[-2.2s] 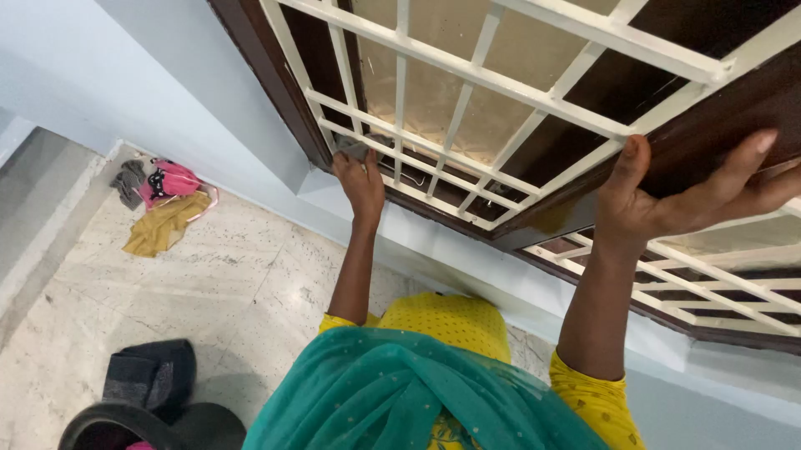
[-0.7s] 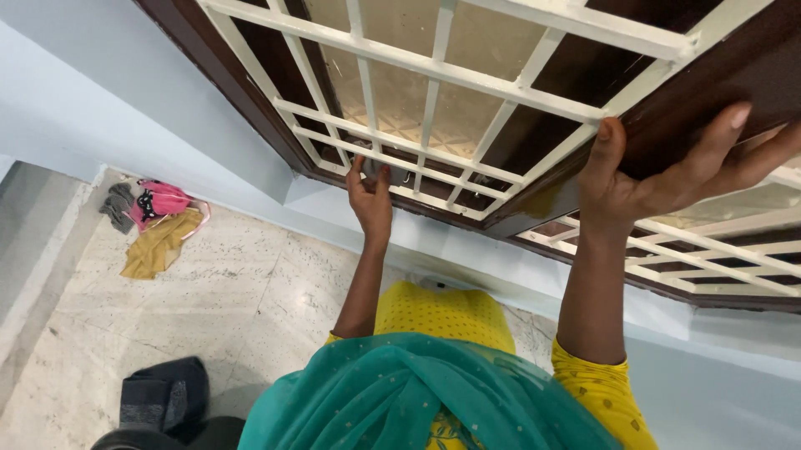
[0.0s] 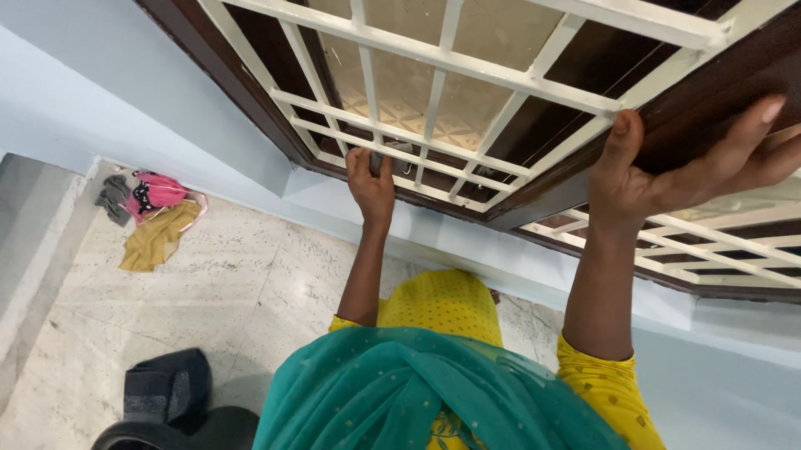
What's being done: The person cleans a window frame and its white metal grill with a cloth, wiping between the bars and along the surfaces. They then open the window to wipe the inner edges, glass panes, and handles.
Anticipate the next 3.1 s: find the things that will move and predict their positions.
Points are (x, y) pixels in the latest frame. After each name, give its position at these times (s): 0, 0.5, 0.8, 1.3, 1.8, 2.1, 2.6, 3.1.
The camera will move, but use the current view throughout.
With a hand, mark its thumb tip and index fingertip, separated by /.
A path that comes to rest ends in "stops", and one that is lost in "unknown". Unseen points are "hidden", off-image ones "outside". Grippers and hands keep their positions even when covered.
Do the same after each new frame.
grey cleaning cloth: (377, 162) (391, 175) (418, 174) (427, 180) (461, 193) (467, 194) (474, 203) (553, 209)
left hand: (389, 153)/(378, 147) (391, 171)/(380, 170) (425, 169)/(411, 168) (422, 180)/(416, 170) (462, 192)/(454, 189) (462, 191)/(452, 187) (476, 194)/(459, 191) (529, 170)/(541, 153)
right hand: (622, 127)/(762, 121) (612, 115)/(730, 110) (621, 113)/(743, 111) (622, 117)/(750, 115) (619, 118)/(752, 120) (619, 127)/(751, 128) (632, 112)/(764, 104) (542, 230)/(582, 189)

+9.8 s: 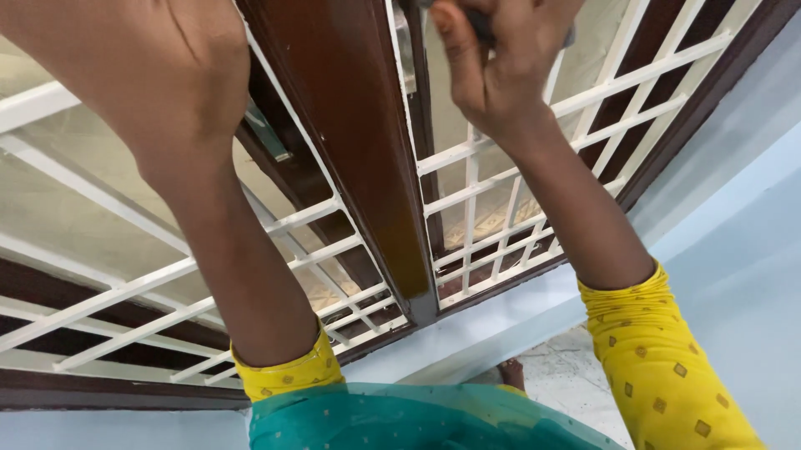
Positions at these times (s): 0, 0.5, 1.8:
grey cleaning cloth: (482, 22) (466, 111) (698, 82)
left hand: (130, 2)/(159, 52) (146, 8)/(174, 53) (87, 195)/(122, 206)
right hand: (442, 8)/outside (425, 133)/(451, 139) (690, 105)/(691, 122)

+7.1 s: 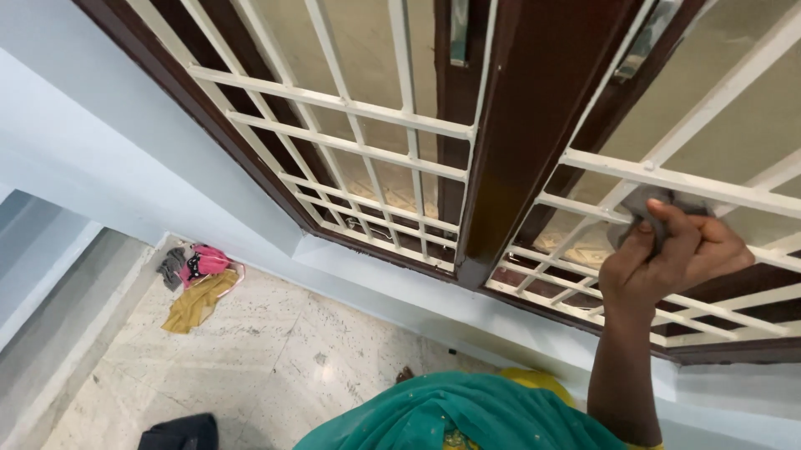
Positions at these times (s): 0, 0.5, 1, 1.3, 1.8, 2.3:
grey cleaning cloth: (651, 209) (636, 218) (427, 161) (350, 144) (484, 170) (694, 214)
right hand: (665, 222)/(654, 204) (615, 232)/(635, 221) (414, 182)/(414, 168) (345, 161)/(341, 142) (494, 183)/(485, 166) (718, 209)/(734, 206)

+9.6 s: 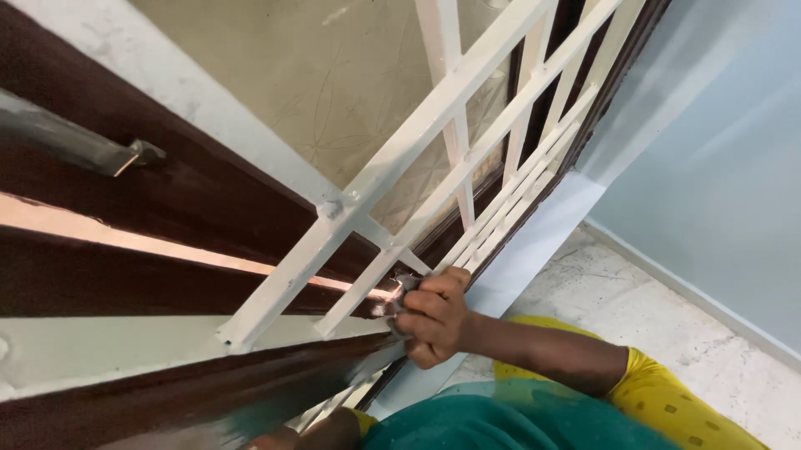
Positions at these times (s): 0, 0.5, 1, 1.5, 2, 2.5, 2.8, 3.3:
grey cleaning cloth: (400, 300) (539, 147) (376, 326) (210, 361) (226, 331) (241, 300) (255, 299) (284, 292)
right hand: (409, 337)/(403, 319) (546, 150)/(548, 145) (389, 342)/(390, 337) (213, 386)/(206, 401) unknown

